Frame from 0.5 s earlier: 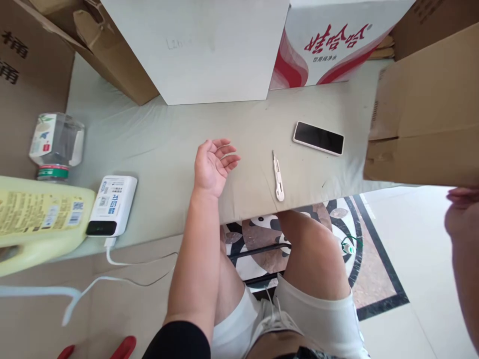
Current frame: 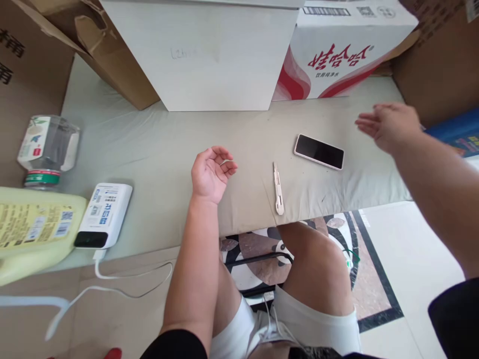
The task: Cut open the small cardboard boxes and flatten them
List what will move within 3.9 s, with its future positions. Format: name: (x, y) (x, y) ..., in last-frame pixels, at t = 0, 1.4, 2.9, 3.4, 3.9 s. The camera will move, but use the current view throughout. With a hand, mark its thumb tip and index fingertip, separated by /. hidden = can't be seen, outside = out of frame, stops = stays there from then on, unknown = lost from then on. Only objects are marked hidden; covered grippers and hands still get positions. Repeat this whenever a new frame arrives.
small brown cardboard box with torn flaps: (112, 55) (102, 73) (228, 177) (255, 228) (286, 226)
left hand: (210, 148)/(222, 154) (99, 173)/(121, 172) (112, 176)/(116, 165) (161, 156)/(194, 151) (186, 236)/(227, 210)
right hand: (377, 109)/(378, 105) (106, 84)/(94, 86) (274, 254)/(275, 264) (322, 272)/(310, 274) unknown

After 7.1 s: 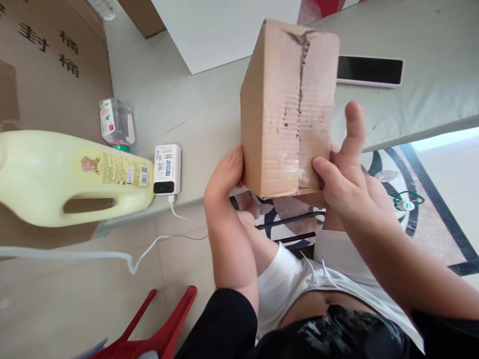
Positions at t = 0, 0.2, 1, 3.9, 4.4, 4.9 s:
small brown cardboard box with torn flaps: (288, 110) (259, 122) (258, 124) (260, 124) (257, 126) (242, 123)
white utility knife: (315, 120) (315, 120) (315, 120) hidden hidden (356, 137)
left hand: (248, 142)/(249, 162) (219, 140)/(222, 111) (241, 144)/(250, 136) (244, 143)/(251, 132) (253, 163)/(253, 130) (211, 136)/(214, 119)
right hand: (315, 159)/(334, 105) (286, 167)/(280, 148) (290, 167)/(281, 146) unknown

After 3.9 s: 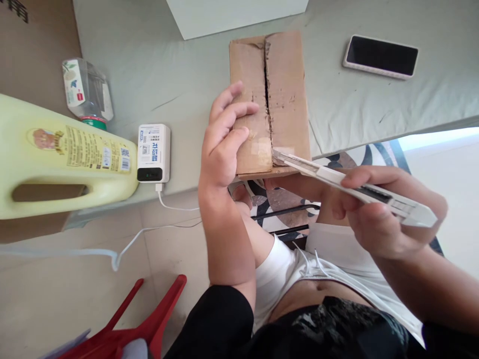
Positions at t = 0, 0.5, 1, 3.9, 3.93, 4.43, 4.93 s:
small brown cardboard box with torn flaps: (269, 103) (271, 101) (254, 97) (301, 115) (301, 117) (289, 108) (255, 124)
left hand: (248, 125)/(257, 113) (262, 148)/(262, 109) (212, 110)/(215, 90) unknown

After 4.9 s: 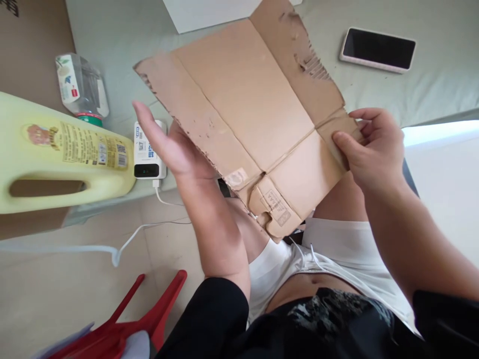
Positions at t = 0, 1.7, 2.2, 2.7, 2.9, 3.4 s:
small brown cardboard box with torn flaps: (251, 120) (267, 89) stops
white utility knife: hidden hidden hidden hidden (294, 177) (334, 78)

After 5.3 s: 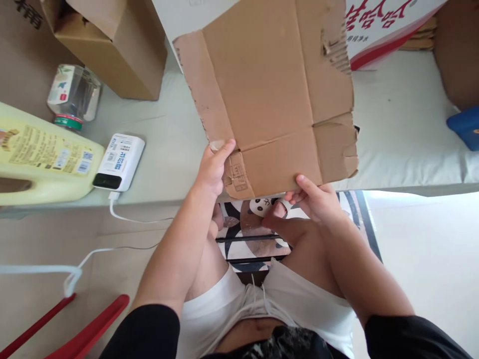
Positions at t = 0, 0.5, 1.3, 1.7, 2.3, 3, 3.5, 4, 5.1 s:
small brown cardboard box with torn flaps: (269, 98) outside (418, 15) (418, 15) hidden hidden hidden hidden hidden
small brown cardboard box with tabbed flaps: (112, 46) (112, 46) (112, 46) (112, 46) (102, 22) (248, 149) (264, 161) (269, 158) (286, 99)
left hand: (231, 134)/(235, 139) (246, 129)/(257, 144) (241, 120)/(254, 131) (217, 128)/(207, 126) (155, 118)/(161, 120) (124, 106)/(149, 105) (226, 120)/(218, 104) (217, 115)/(227, 126) unknown
right hand: (297, 174)/(293, 186) (475, 176)/outside (372, 105)/(373, 101) (264, 104)/(261, 100) (133, 83)/(115, 51) (288, 148)/(287, 131) unknown

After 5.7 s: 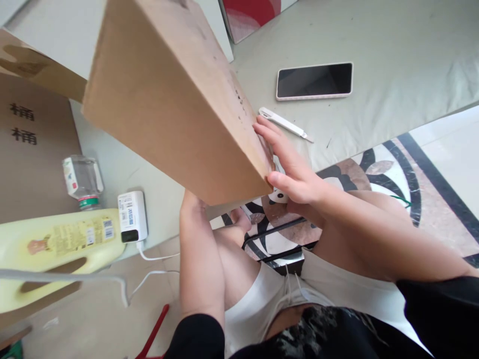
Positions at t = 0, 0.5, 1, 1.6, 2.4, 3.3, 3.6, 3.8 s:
small brown cardboard box with tabbed flaps: (180, 100) (224, 109) (215, 117) (214, 121) stops
white utility knife: (284, 124) (284, 124) (284, 124) (282, 122) (289, 98) (327, 183) (274, 190) (272, 192)
right hand: (267, 183)/(248, 127) (264, 164)/(254, 131) (260, 171)/(250, 146) (281, 147)/(278, 136) (282, 122)/(281, 103) (269, 176)/(269, 169) (246, 191)/(234, 176) (243, 193)/(233, 173)

